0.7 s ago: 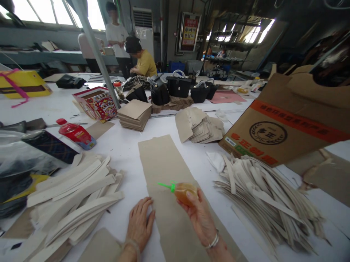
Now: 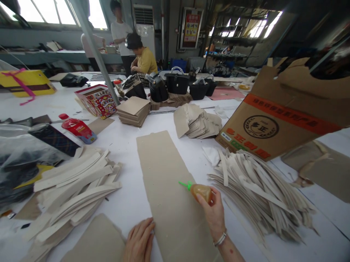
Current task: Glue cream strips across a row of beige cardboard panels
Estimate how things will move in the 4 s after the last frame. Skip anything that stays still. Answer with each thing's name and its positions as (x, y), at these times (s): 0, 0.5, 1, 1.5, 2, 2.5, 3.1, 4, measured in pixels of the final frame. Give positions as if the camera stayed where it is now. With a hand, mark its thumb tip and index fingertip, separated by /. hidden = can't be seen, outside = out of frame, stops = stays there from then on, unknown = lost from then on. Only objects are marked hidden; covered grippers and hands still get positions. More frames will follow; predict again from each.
amber glue bottle with green nozzle: (201, 193) (179, 208) (220, 214) (197, 232) (239, 254) (245, 256) outside outside
right hand: (199, 195)/(208, 188) (184, 209)/(185, 202) (220, 217)/(226, 207) (198, 239)/(204, 222) (246, 259)/(245, 243) outside/(252, 246) outside outside

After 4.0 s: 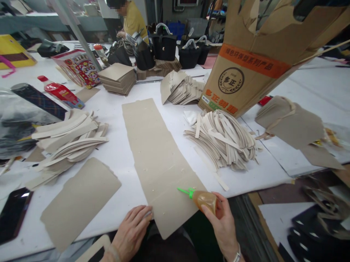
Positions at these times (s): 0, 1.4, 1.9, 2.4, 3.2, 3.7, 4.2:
amber glue bottle with green nozzle: (205, 201) hidden hidden (98, 162) (111, 153) (109, 152) (102, 141)
small bundle of cream strips: hidden hidden hidden hidden (82, 142) (74, 138) (28, 132)

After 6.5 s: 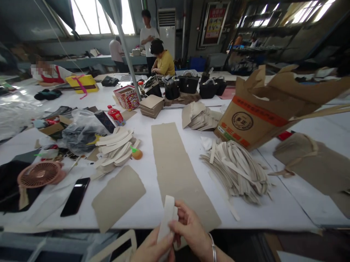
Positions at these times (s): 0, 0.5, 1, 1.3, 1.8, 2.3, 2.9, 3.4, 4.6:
small bundle of cream strips: (167, 222) (165, 230) (164, 237) (163, 240) (161, 231) (162, 229) (162, 227) stops
cream strip: hidden (200, 253) (197, 244) (195, 229) (194, 222) (194, 221) stops
right hand: (170, 222)/(167, 207) (208, 252)/(208, 257) (216, 227)/(221, 231) (214, 215)/(217, 219) (212, 211)/(216, 217) (211, 210)/(216, 215) (211, 209)/(215, 215) (212, 209)/(215, 214) (213, 207)/(215, 213)

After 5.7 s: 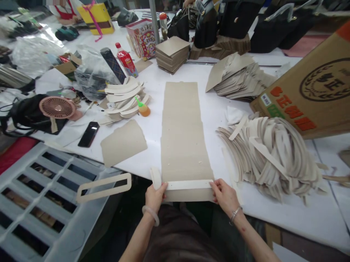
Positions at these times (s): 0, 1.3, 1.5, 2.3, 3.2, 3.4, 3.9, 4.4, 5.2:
small bundle of cream strips: (156, 179) (157, 179) (158, 180) (158, 179) (149, 177) (155, 175) (161, 175) (159, 165) (157, 155)
cream strip: hidden hidden hidden hidden hidden hidden (167, 174) (177, 182) (185, 164)
left hand: (166, 183)/(165, 186) (167, 184)/(165, 188) (167, 184)/(166, 188) (166, 184)/(164, 185) (155, 180)/(158, 189) (158, 180)/(160, 192) (166, 182)/(168, 189) unknown
right hand: (212, 182)/(214, 189) (212, 182)/(214, 189) (213, 182)/(214, 188) (208, 184)/(211, 184) (218, 177)/(217, 177) (199, 173)/(198, 170) (170, 174)/(168, 167) (201, 174)/(205, 180) (208, 162)/(208, 165)

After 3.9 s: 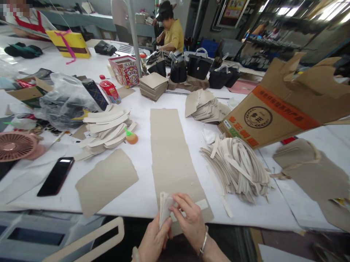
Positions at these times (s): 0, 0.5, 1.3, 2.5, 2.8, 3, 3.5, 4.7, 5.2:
small bundle of cream strips: (165, 210) (159, 199) (153, 186) stops
cream strip: (171, 207) (180, 213) (181, 189) stops
right hand: (175, 207)/(171, 200) (199, 198)/(202, 203) (199, 183)/(200, 185) stops

